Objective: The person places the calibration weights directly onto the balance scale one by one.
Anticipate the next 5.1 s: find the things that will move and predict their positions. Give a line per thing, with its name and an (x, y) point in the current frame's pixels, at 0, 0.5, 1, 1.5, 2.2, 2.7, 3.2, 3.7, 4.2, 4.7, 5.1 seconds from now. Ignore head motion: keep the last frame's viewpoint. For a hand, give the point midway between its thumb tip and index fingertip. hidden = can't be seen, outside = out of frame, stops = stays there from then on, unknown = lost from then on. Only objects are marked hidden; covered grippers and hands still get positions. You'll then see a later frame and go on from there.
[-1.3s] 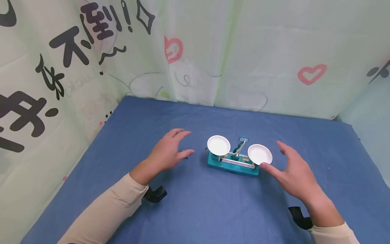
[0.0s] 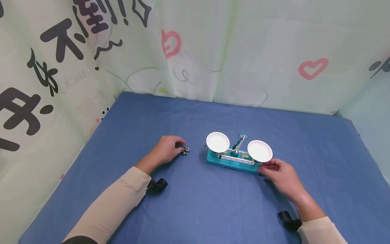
large steel calibration weight: hidden (183, 148) (183, 148) (183, 147) (203, 133) (217, 136) (218, 137) (218, 141) stops
left hand: (190, 146) (190, 147) (191, 146) (190, 146) (209, 135) (223, 138) (223, 138) (223, 139) (204, 138) (192, 147) (191, 152)

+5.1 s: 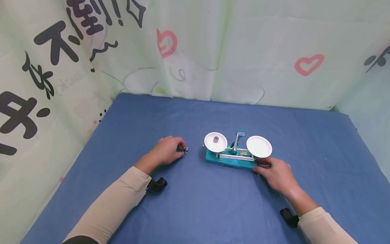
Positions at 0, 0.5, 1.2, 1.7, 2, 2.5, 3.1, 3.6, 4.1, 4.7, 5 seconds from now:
medium steel calibration weight: (182, 150) (182, 147) (201, 137) (212, 138) stops
medium steel calibration weight: (186, 148) (186, 148) (186, 148) (186, 148) (186, 148) (186, 148) (186, 148) (187, 147) (187, 146) (204, 136) (212, 140)
left hand: (190, 151) (188, 147) (208, 138) (218, 138) (217, 139) (206, 134) (193, 146) (194, 147) (195, 146) (210, 138) (218, 142)

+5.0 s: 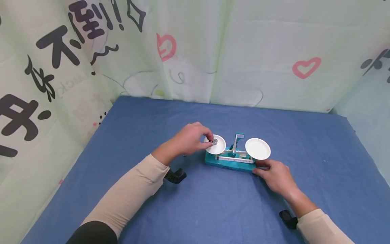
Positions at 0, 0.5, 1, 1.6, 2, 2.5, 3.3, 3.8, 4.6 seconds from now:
small steel calibration weight: (185, 156) (185, 156) (185, 156) (185, 156) (185, 156) (185, 156) (185, 150) (201, 138) (218, 144)
left hand: (217, 144) (219, 148) (218, 147) (215, 143) (204, 141) (192, 152) (192, 150) (207, 140) (225, 146)

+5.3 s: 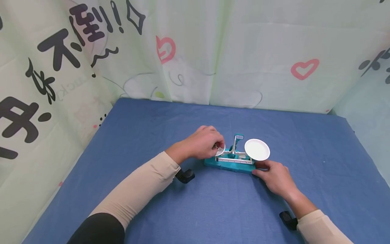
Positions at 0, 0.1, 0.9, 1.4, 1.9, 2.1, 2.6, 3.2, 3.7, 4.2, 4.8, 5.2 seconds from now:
large steel calibration weight: hidden hidden hidden hidden (171, 152) (170, 152) (172, 153) (187, 144) (223, 136) (246, 136) (258, 142) (258, 144)
left hand: (223, 148) (224, 147) (224, 146) (203, 140) (180, 148) (178, 151) (180, 153) (195, 146) (228, 139) (251, 139) (263, 144) (261, 146)

